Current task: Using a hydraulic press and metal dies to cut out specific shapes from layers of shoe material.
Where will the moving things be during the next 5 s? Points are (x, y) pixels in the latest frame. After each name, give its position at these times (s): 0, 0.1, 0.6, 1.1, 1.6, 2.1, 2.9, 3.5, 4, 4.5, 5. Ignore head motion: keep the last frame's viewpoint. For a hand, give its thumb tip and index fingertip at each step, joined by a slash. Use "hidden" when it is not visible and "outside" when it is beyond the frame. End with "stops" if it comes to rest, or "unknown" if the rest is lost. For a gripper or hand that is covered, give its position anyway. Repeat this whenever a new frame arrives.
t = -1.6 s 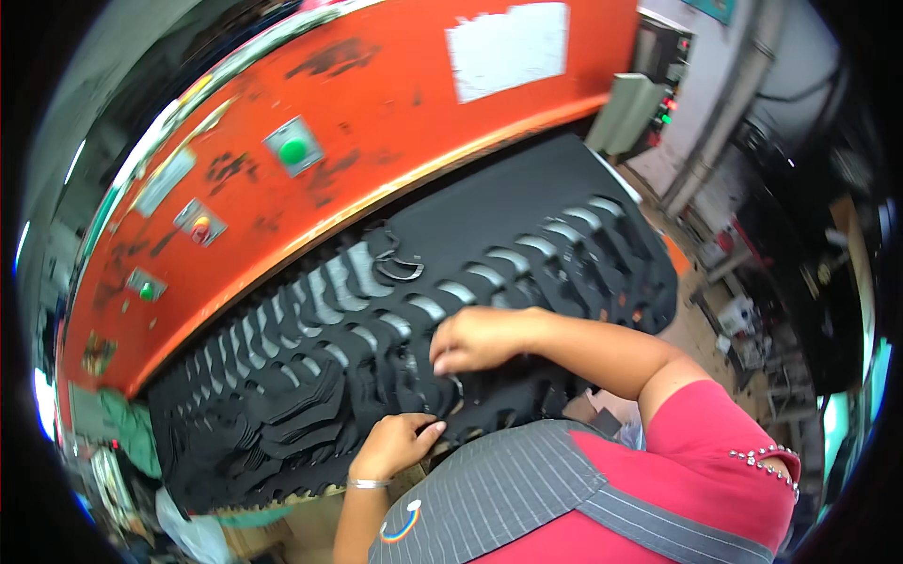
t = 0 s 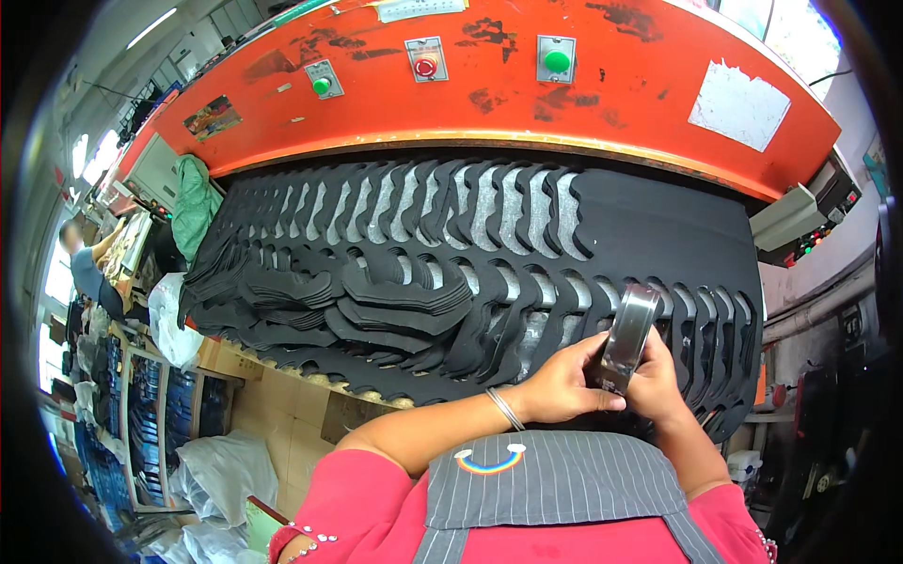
curved metal cutting die: (626, 338) (618, 337) (605, 297) (625, 224) (600, 214) (601, 218) hidden hidden (602, 173) (598, 215) (600, 217)
layered black material sheet with cutouts: (480, 268) (480, 268) (480, 268) (480, 268) (480, 268) (512, 250) (499, 191) (517, 196) (559, 231) (573, 275) (573, 275)
sliding cutting board: (480, 282) (480, 282) (480, 282) (480, 282) (480, 282) (511, 264) (509, 197) (537, 197) (553, 239) (535, 305) (535, 305)
stack of black cut pieces: (604, 352) (642, 331) (539, 286) (404, 284) (416, 311) stops
left hand: (623, 406)/(634, 346) (619, 407)/(623, 340) (544, 333)/(530, 318) (433, 333)/(417, 292) (609, 300)/(597, 263) (610, 301)/(595, 261) (291, 85)/(266, 101) (555, 241)/(553, 239) (555, 284)/(540, 292) (588, 330)/(577, 319) (596, 331)/(591, 295)
right hand: (603, 369)/(607, 334) (588, 361)/(595, 327) (647, 373)/(618, 352) (619, 274)/(635, 251) (590, 261)/(610, 236) (591, 259)/(613, 234) (553, 82)/(572, 75) (573, 275)/(593, 287) (567, 287)/(583, 296) (602, 270)/(606, 260) (615, 231)/(622, 232)

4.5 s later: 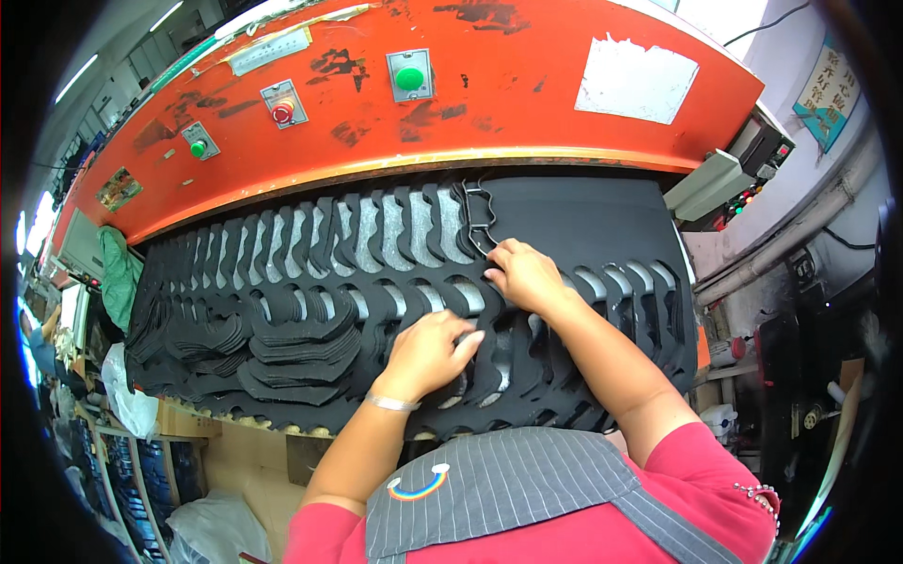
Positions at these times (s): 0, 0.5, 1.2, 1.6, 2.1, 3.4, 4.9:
curved metal cutting die: (480, 219) (482, 221) (577, 296) (621, 290) (503, 322) (560, 293) (521, 223)
stack of black cut pieces: hidden hidden hidden hidden (460, 325) (395, 327) (284, 319)
left hand: (478, 341)/(468, 330) (496, 337)/(483, 302) (492, 266)/(482, 209) (542, 301)/(536, 306) (488, 324)/(506, 310) (366, 344)/(378, 308) (409, 223)/(395, 191)
right hand: (490, 275)/(494, 263) (494, 234)/(503, 233) (619, 360)/(618, 363) (676, 343)/(671, 343) (555, 412)/(564, 398) (591, 364)/(570, 350) (531, 259)/(559, 219)

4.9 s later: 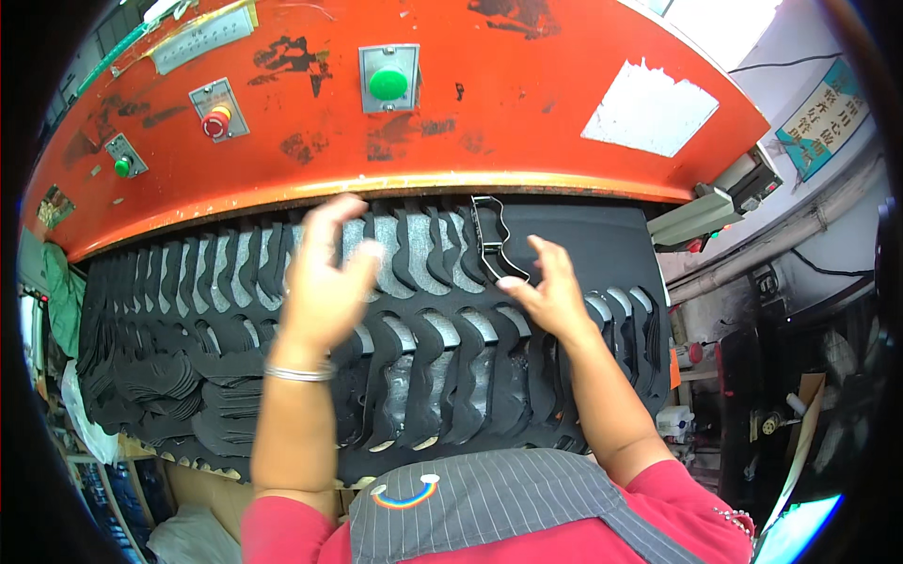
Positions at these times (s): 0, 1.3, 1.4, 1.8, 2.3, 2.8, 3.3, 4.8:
curved metal cutting die: (495, 243) (495, 243) (495, 243) (495, 243) (495, 243) (490, 256) (554, 204) (528, 408)
layered black material sheet with cutouts: (388, 310) (445, 247) (437, 252) (443, 271) (438, 363) stops
sliding cutting board: (398, 331) (454, 254) (450, 264) (457, 292) (444, 393) stops
left hand: (371, 249)/(356, 207) (400, 274)/(396, 270) (420, 295)/(408, 297) (419, 318)/(399, 327) (457, 397)/(443, 395) (501, 356)/(487, 318) (500, 355)/(478, 316) (554, 437)/(534, 403)
right hand: (502, 285)/(535, 241) (439, 307)/(451, 302) (431, 308)/(446, 309) (429, 328)/(444, 329) (500, 314)/(500, 296) (500, 319)/(505, 314) (595, 224)/(587, 227) (522, 475)/(521, 421)

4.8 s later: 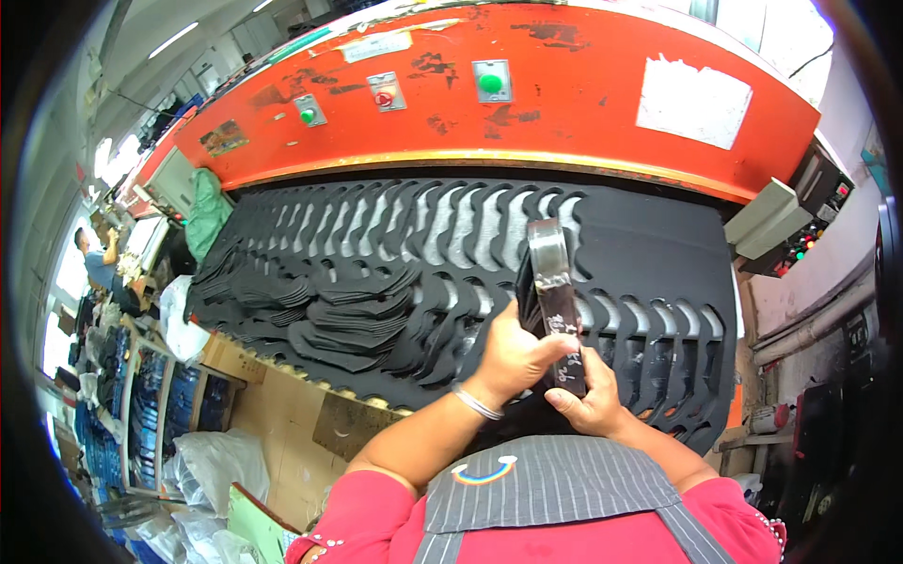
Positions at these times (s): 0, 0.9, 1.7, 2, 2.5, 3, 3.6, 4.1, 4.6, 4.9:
curved metal cutting die: (556, 303) (601, 228) (599, 241) (601, 244) (594, 229) (594, 229) (594, 229) (594, 229) (586, 262) (589, 257)
layered black material sheet with cutouts: (459, 275) (459, 275) (459, 275) (483, 271) (473, 269) (473, 269) (489, 268) (480, 297) (492, 322) (492, 322)
sliding cutting board: (454, 292) (454, 292) (454, 292) (475, 279) (471, 270) (471, 270) (488, 274) (481, 300) (490, 346) (490, 346)
stack of black cut pieces: (528, 293) (358, 327) stops
left hand: (574, 337)/(565, 309) (539, 255)/(549, 232) (572, 262)/(580, 250) (575, 257)/(581, 244) (286, 161)/(282, 157) (269, 156)/(243, 163) (519, 301)/(499, 304) (514, 380)/(488, 381) (586, 360)/(576, 326) (588, 359)/(576, 322)
right hand: (544, 398)/(561, 353) (587, 273)/(606, 251) (598, 291)/(608, 257) (599, 288)/(610, 253) (515, 225)/(529, 195) (466, 188)/(477, 176) (545, 301)/(561, 304) (548, 397)/(553, 385) (586, 320)/(593, 317) (593, 297)/(601, 295)

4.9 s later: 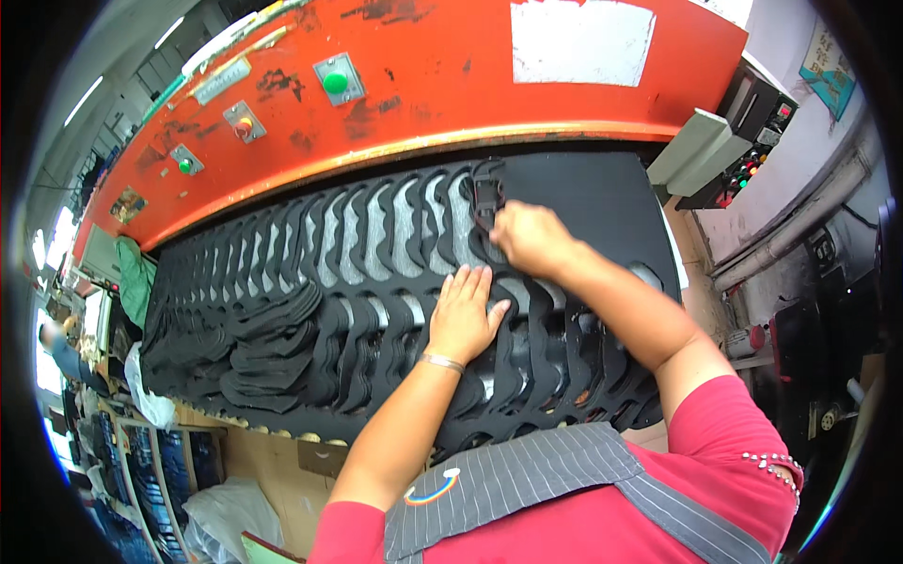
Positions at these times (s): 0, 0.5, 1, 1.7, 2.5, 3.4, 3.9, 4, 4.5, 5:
curved metal cutting die: (487, 202) (488, 211) (498, 329) (508, 312) (532, 198) (523, 202) (495, 147) hidden hidden hidden
layered black material sheet with cutouts: (402, 289) (402, 289) (402, 289) (402, 289) (402, 289) (402, 289) (402, 289) (402, 289) (409, 254) (449, 240)
sliding cutting board: (409, 307) (409, 307) (409, 307) (409, 307) (409, 307) (409, 307) (409, 307) (409, 307) (402, 266) (445, 251)
stack of black cut pieces: hidden hidden (494, 336) (469, 285) (375, 230) stops
left hand: (506, 303)/(487, 268) (489, 293)/(476, 265) (501, 364)/(502, 321) (513, 332)/(508, 304) (456, 331)/(445, 288) (481, 257)/(477, 228) (213, 205)/(195, 207) (196, 206)/(178, 212) (283, 223)/(286, 209) (425, 274)/(417, 282)
right hand: (496, 239)/(506, 236) (516, 242)/(517, 242) (514, 369)/(503, 316) (519, 415)/(517, 355) (531, 248)/(548, 228) (529, 250)/(551, 209) (400, 203)/(411, 173) (345, 159)/(360, 132) (406, 228)/(419, 217) (449, 262)/(464, 256)

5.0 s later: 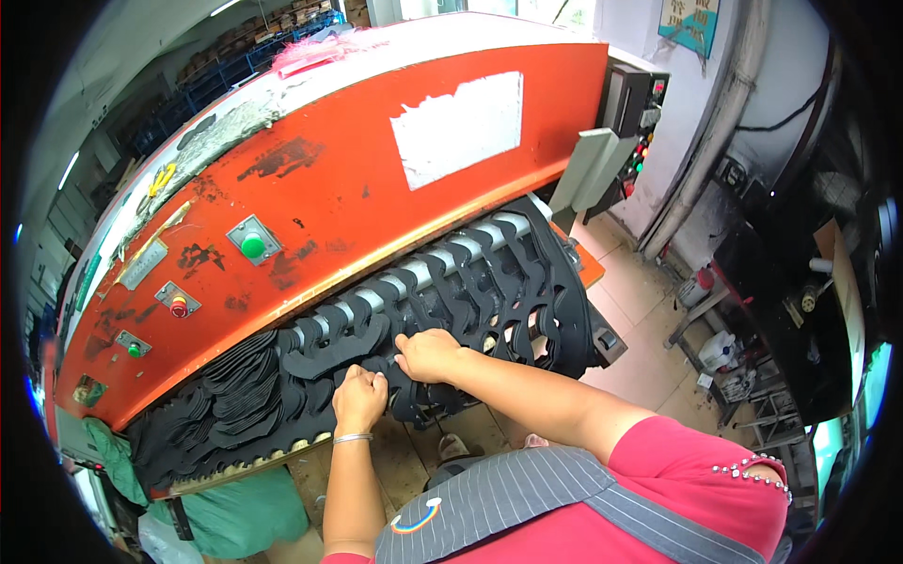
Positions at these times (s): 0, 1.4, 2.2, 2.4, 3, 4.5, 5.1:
curved metal cutting die: hidden (451, 295) (518, 366) (514, 377) (512, 388) (546, 298) (572, 342)
layered black material sheet with cutouts: (388, 338) (397, 407) stops
sliding cutting board: (388, 350) (411, 423) stops
stack of black cut pieces: hidden hidden hidden hidden hidden (427, 445) (501, 434)
single black cut piece: hidden hidden (298, 406) (404, 446) (403, 468) stops
left hand: (380, 376)/(375, 384) (492, 377)/(469, 349) (285, 416)/(283, 399) (392, 458)/(384, 435) (483, 424)/(490, 397) (460, 441)/(443, 433) (545, 457)/(517, 435)
right hand: (396, 359)/(407, 347) (479, 323)/(481, 318) (572, 392)/(576, 385) (553, 417)/(547, 393) (560, 429)/(563, 418) (570, 333)/(566, 341) (549, 424)/(537, 422)

